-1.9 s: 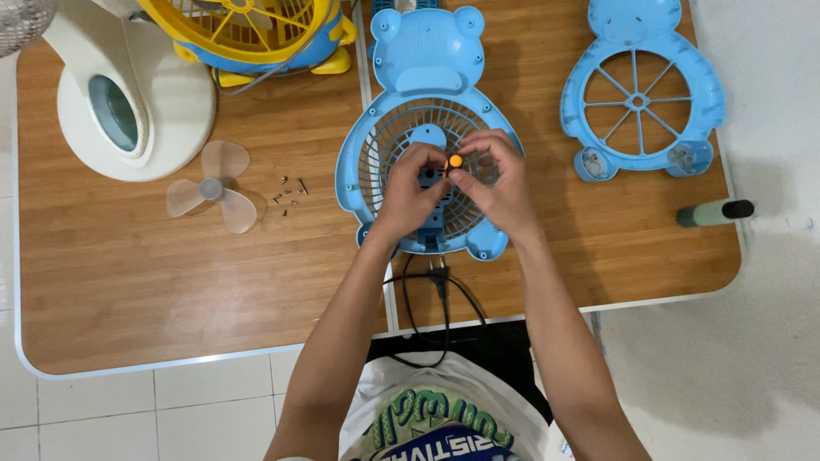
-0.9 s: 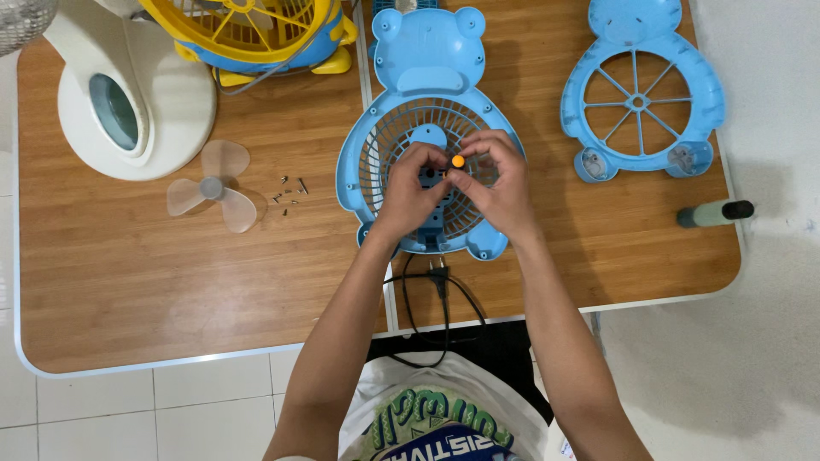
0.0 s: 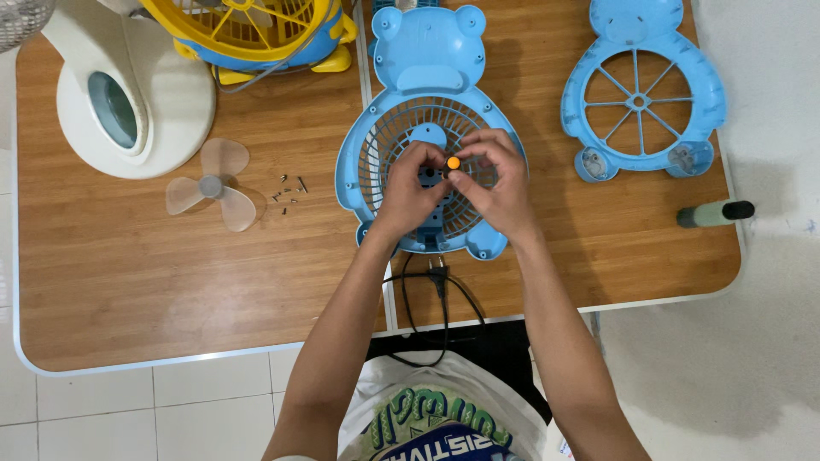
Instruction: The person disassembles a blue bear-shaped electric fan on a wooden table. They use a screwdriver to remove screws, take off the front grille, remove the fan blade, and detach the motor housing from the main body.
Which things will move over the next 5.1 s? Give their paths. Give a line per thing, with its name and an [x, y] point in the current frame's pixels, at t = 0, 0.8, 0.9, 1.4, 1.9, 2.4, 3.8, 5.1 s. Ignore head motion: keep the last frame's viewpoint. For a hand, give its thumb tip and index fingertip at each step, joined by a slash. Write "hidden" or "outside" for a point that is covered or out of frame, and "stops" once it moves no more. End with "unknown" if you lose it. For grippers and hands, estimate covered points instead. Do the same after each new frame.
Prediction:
right hand: [451, 176]/[458, 158] [455, 174]/[457, 158] [460, 172]/[455, 155] [448, 179]/[461, 155] [466, 165]/[467, 158] [463, 169]/[463, 161] [471, 171]/[456, 158] [470, 185]/[457, 159]

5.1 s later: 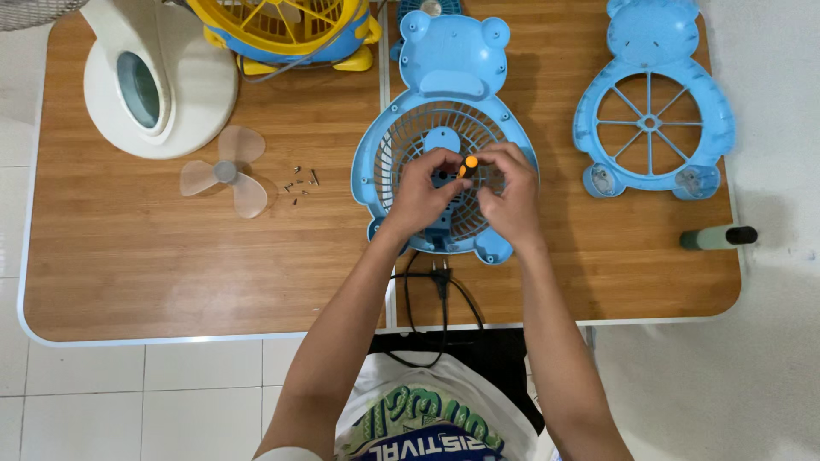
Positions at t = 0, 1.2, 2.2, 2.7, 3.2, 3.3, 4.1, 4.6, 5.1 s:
orange and black screwdriver: [466, 166] [443, 140] [263, 155] [250, 187] [261, 190] [266, 191] [368, 171] hidden hidden
long metal screw: hidden hidden [312, 182] hidden hidden hidden [310, 203] stops
left hand: [470, 183]/[463, 166] [455, 154]/[448, 145] [279, 164]/[273, 164] [265, 199]/[259, 196] [273, 200]/[260, 186] [276, 203]/[252, 180] [381, 194]/[361, 138] [420, 192]/[434, 161] [435, 217]/[433, 151]
right hand: [486, 186]/[475, 159] [466, 181]/[476, 175] [310, 188]/[294, 180] [295, 204]/[282, 197] [292, 206]/[278, 192] [296, 204]/[290, 193] [444, 181]/[439, 142] [463, 217]/[467, 151] [462, 215]/[468, 149]

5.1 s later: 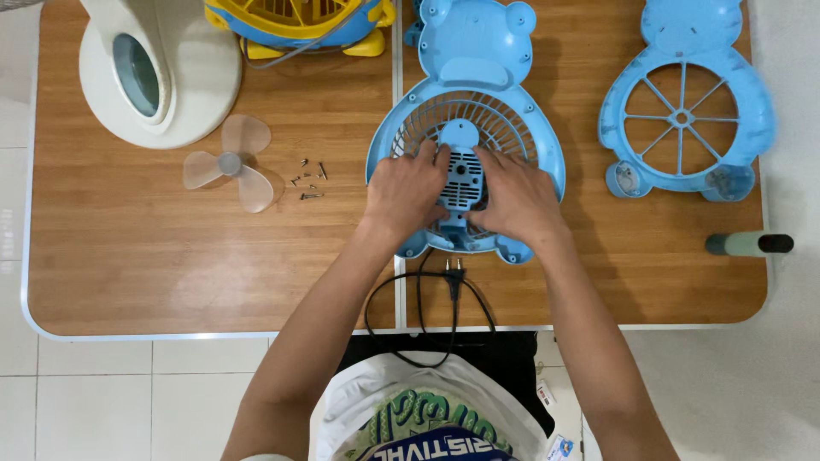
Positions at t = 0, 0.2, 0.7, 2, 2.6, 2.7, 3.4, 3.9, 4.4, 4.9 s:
orange and black screwdriver: hidden hidden [430, 159] [247, 131] hidden hidden hidden hidden hidden [406, 129]
blue slotted motor cover: [460, 174] [461, 168] [460, 153] [301, 123] [304, 144] [302, 144] [305, 121] [309, 136] [297, 129] [297, 132]
left hand: [442, 217]/[441, 149] [445, 210]/[442, 145] [446, 203]/[437, 124] [269, 162]/[246, 110] [265, 176]/[248, 141] [263, 176]/[245, 139] [268, 156]/[243, 117] [270, 170]/[247, 138] [276, 161]/[241, 104] [408, 151]/[408, 98]
right hand: [470, 216]/[478, 147] [472, 212]/[477, 142] [467, 202]/[478, 121] [291, 164]/[285, 103] [289, 182]/[287, 125] [288, 180]/[289, 126] [286, 158]/[279, 102] [292, 174]/[291, 121] [281, 159]/[276, 100] [420, 159]/[418, 117]

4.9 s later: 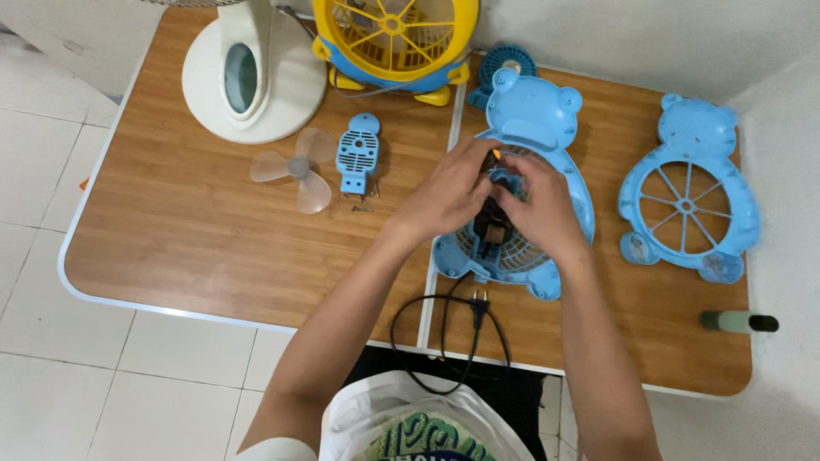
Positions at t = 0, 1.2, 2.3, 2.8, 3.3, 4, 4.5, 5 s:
orange and black screwdriver: [491, 161] [508, 194] [509, 198] [518, 198] [520, 200] [514, 202] stops
left hand: [487, 179]/[501, 137] [514, 204]/[514, 181] [509, 209]/[523, 184] [518, 205]/[527, 186] [522, 208]/[526, 188] [516, 205]/[529, 183] [525, 214]/[518, 189] [514, 206]/[525, 186]
right hand: [493, 188]/[498, 155] [510, 223]/[508, 209] [507, 214]/[509, 199] [506, 213]/[506, 203] [502, 214]/[508, 200] [502, 210]/[504, 197] [498, 216]/[510, 201] [504, 212]/[501, 201]

